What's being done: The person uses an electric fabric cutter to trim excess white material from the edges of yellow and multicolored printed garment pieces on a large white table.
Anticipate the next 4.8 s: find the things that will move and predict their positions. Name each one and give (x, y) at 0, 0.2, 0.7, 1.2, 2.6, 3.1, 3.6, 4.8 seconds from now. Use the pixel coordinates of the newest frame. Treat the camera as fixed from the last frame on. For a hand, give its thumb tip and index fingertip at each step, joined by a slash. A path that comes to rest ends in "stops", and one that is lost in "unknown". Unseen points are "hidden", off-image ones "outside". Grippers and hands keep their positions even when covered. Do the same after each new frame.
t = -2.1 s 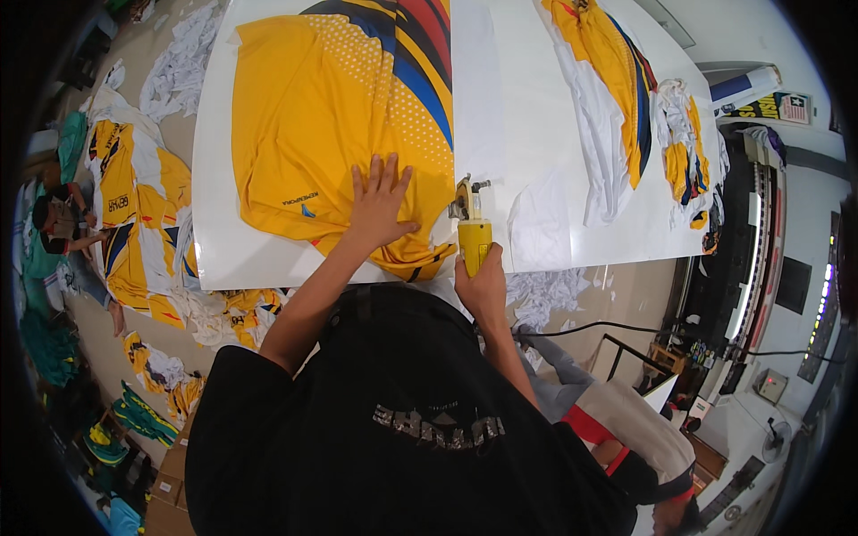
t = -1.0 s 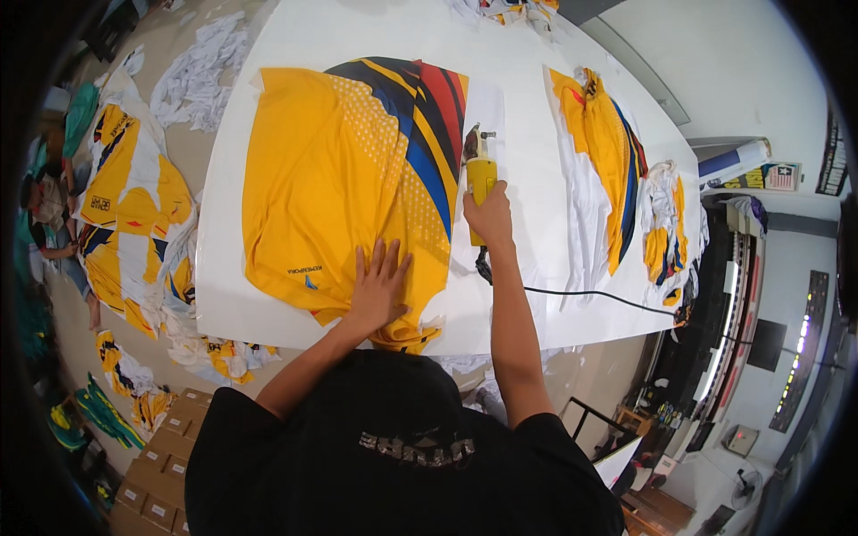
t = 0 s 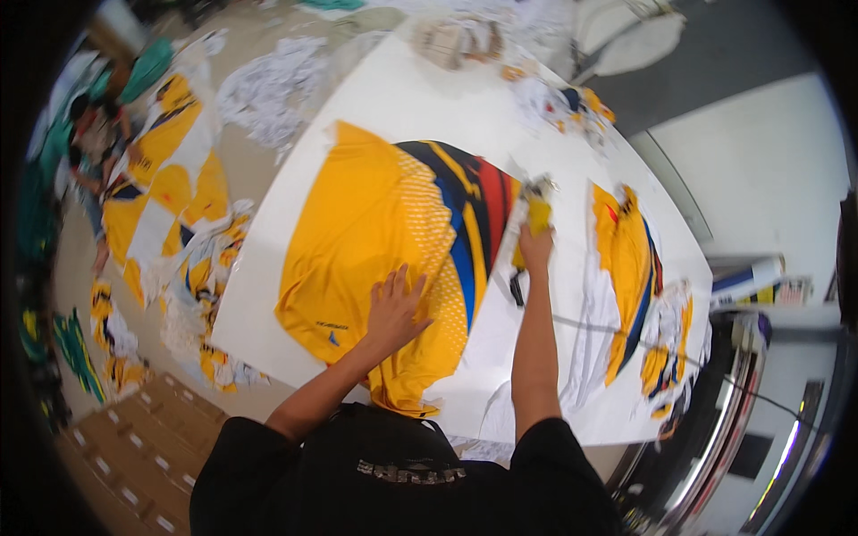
yellow electric fabric cutter: (538, 212) (533, 282) (535, 358) (519, 383) (605, 403) (626, 347) (633, 276) (578, 405)
yellow striped jersey panel with small logo: (393, 255) (385, 271) (319, 341) (315, 370) hidden hidden hidden hidden
yellow striped GEMAR jersey panel: (626, 277) (626, 277) (626, 277) (626, 277) (613, 272) (594, 218) (596, 227) (582, 318)
yellow sleeve piece with red mark and white excess: (605, 217) (605, 217) (605, 217) (605, 217) (591, 207) (470, 118) (516, 139) (527, 190)
left hand: (427, 322)/(424, 291) (424, 318)/(425, 302) (301, 312)/(281, 268) (263, 367)/(262, 347) (603, 272)/(604, 254) (484, 140)/(474, 117) (461, 320)/(471, 253) (435, 398)/(431, 347)
right hand: (523, 223)/(545, 226) (520, 290)/(536, 289) (523, 369)/(533, 367) (511, 391)/(517, 387) (597, 408)/(597, 409) (619, 352)/(620, 351) (627, 282)/(625, 281) (567, 417)/(576, 411)

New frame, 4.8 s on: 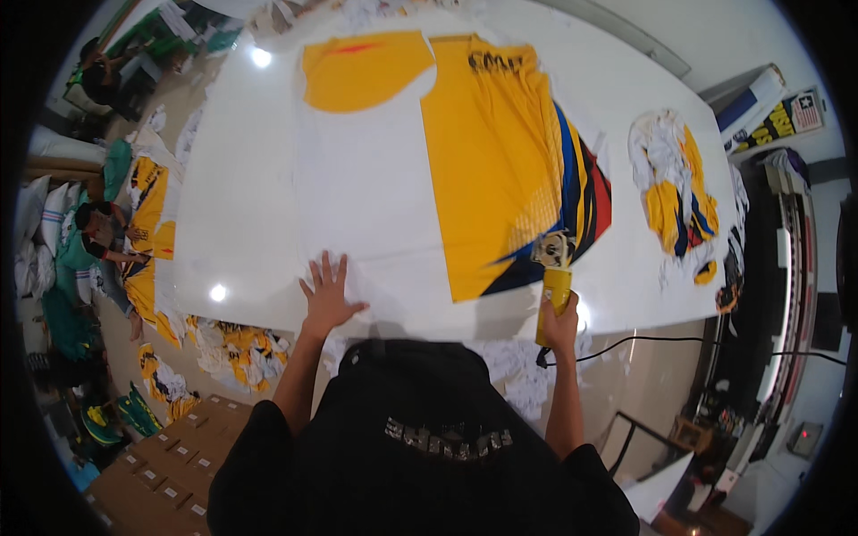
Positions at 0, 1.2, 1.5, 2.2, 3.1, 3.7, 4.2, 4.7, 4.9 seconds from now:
yellow electric fabric cutter: (556, 281) (473, 332) (470, 310) (460, 221) (444, 106) (517, 212) (589, 244) (504, 278) (490, 286)
yellow striped GEMAR jersey panel: (505, 167) (501, 167) (501, 167) (501, 167) (501, 167) (501, 167) (521, 170) (524, 183) (521, 185)
yellow sleeve piece with red mark and white excess: (365, 72) (355, 86) (355, 86) (355, 86) (355, 86) (355, 86) (373, 193) (370, 217) (373, 212)
right hand: (544, 300)/(560, 292) (463, 356)/(487, 343) (462, 332)/(486, 317) (453, 245)/(476, 236) (438, 124)/(463, 115) (512, 230)/(521, 228) (578, 260)/(590, 259) (496, 300)/(516, 293) (481, 309)/(504, 300)

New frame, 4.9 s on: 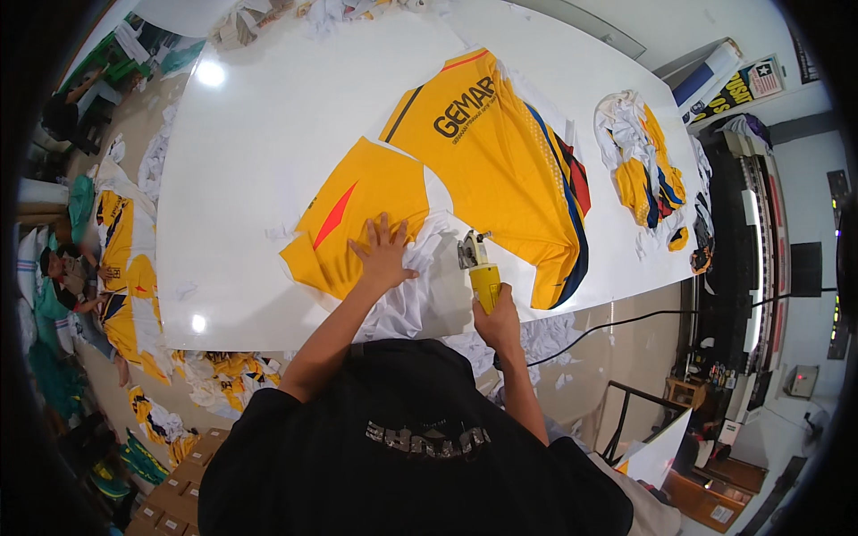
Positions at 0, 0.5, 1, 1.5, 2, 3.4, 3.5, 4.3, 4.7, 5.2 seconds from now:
yellow electric fabric cutter: (483, 276) (470, 244) (473, 218) (463, 187) (446, 163) (466, 105) (519, 123) (582, 195) (522, 174) (513, 257)
yellow striped GEMAR jersey panel: (499, 177) (501, 165) (501, 165) (501, 165) (501, 165) (501, 165) (501, 165) (380, 110) (336, 153) (331, 172)
yellow sleeve piece with red mark and white excess: (359, 218) (359, 219) (359, 219) (359, 219) (359, 219) (254, 265) (245, 276) stops
left hand: (415, 277)/(401, 222) (410, 280)/(404, 225) (410, 280)/(403, 225) (406, 281)/(401, 227) (406, 282)/(400, 226) (282, 258)/(250, 242) (313, 201)/(291, 187) (415, 136)/(381, 108) (333, 283)/(301, 227) (406, 295)/(373, 240)
right hand: (477, 298)/(498, 287) (460, 266)/(481, 262) (467, 243)/(487, 231) (469, 212)/(484, 194) (456, 187)/(468, 168) (466, 123)/(477, 117) (521, 142)/(530, 137) (575, 202)/(579, 205) (521, 189)/(525, 188) (510, 276)/(524, 268)

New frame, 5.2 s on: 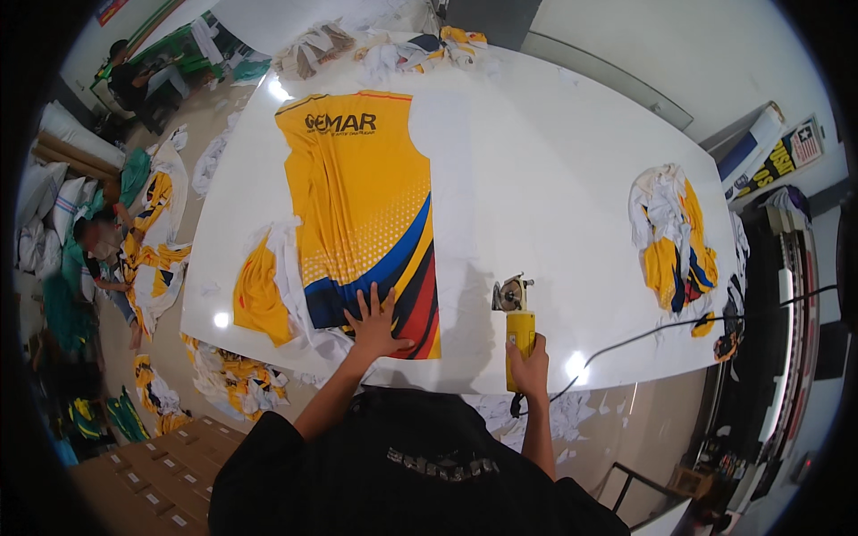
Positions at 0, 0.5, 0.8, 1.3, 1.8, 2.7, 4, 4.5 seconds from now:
yellow electric fabric cutter: (519, 326) (457, 410) (452, 403) (453, 399) (453, 392) (451, 320) (448, 164) (466, 188)
left hand: (411, 344)/(390, 287) (394, 363)/(389, 300) unknown
right hand: (511, 344)/(529, 338) (447, 431)/(474, 420) (439, 424)/(466, 413) (439, 419)/(466, 409) (440, 412)/(464, 405) (443, 340)/(464, 333) (443, 183)/(465, 174) (475, 207)/(486, 191)

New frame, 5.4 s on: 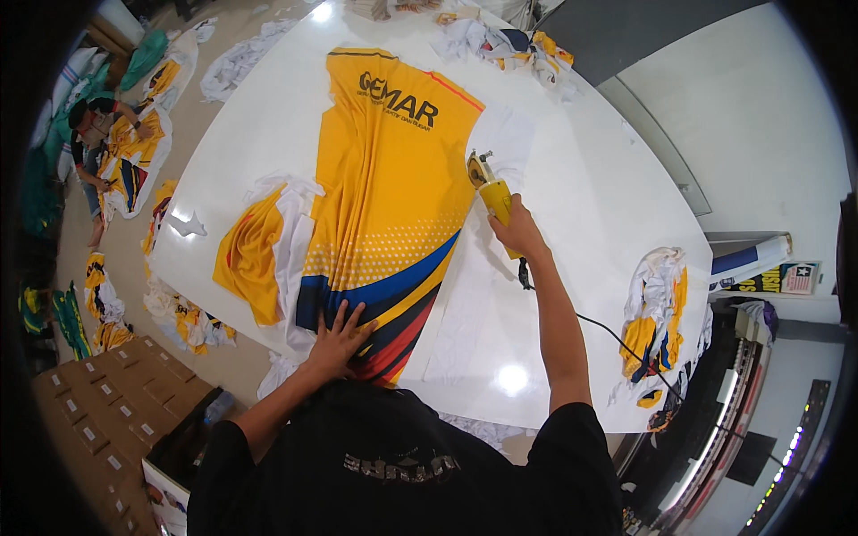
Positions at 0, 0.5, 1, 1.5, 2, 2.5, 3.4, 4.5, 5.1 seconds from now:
yellow electric fabric cutter: (493, 194) (490, 163) (500, 139) (519, 126) (530, 346) (458, 379) (432, 363) (457, 285) (450, 326)
yellow striped GEMAR jersey panel: (389, 208) (389, 208) (389, 208) (389, 208) (377, 229) (363, 249) (354, 260) stops
left hand: (352, 380)/(376, 324) (359, 376)/(380, 326) (369, 373)/(382, 328) (413, 286)/(418, 228) (397, 288)/(403, 236) (336, 309)/(360, 253) (369, 315)/(385, 260) (369, 317)/(383, 261) (336, 325)/(358, 261)
right hand: (491, 218)/(511, 207) (478, 180)/(504, 177) (485, 151)/(514, 151) (506, 131)/(532, 142) (515, 351)/(530, 353) (449, 398)/(473, 386) (416, 380)/(437, 380) (442, 303)/(466, 304) (442, 350)/(466, 338)

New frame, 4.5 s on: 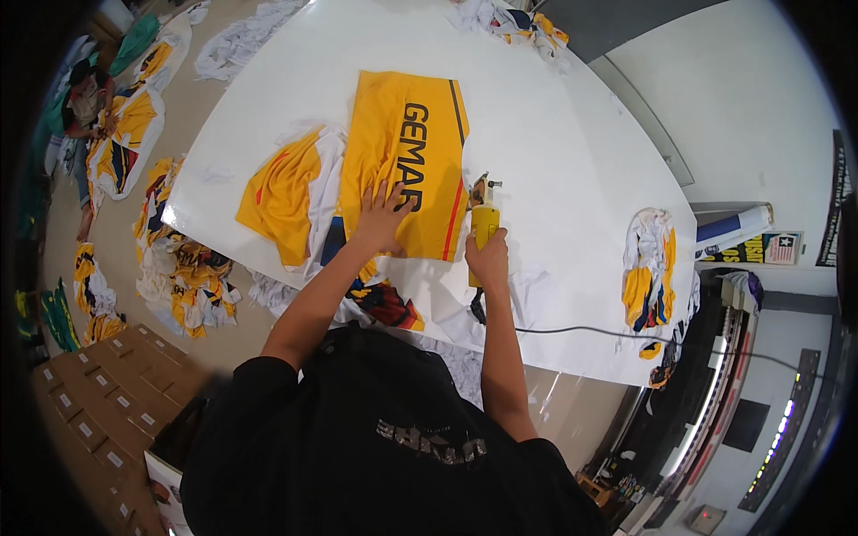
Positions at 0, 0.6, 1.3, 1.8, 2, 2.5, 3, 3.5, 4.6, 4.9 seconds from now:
yellow electric fabric cutter: (484, 218) (480, 257) (474, 259) (468, 238) (469, 225) (475, 204) (484, 192) (487, 204) (491, 118) (490, 190)
left hand: (397, 257)/(412, 200) (364, 267)/(389, 200) (357, 270)/(389, 207) (361, 272)/(390, 208) (363, 273)/(391, 210) (376, 258)/(395, 213) (375, 277)/(397, 216) (374, 269)/(396, 217) (364, 266)/(388, 215) (365, 276)/(387, 217)
right hand: (472, 235)/(492, 237) (475, 279)/(495, 268) (470, 281)/(489, 269) (459, 260)/(482, 254) (458, 243)/(480, 242) (459, 219)/(483, 224) (466, 202)/(491, 211) (474, 217)/(497, 222) (484, 132)/(504, 130) (485, 209)/(504, 203)

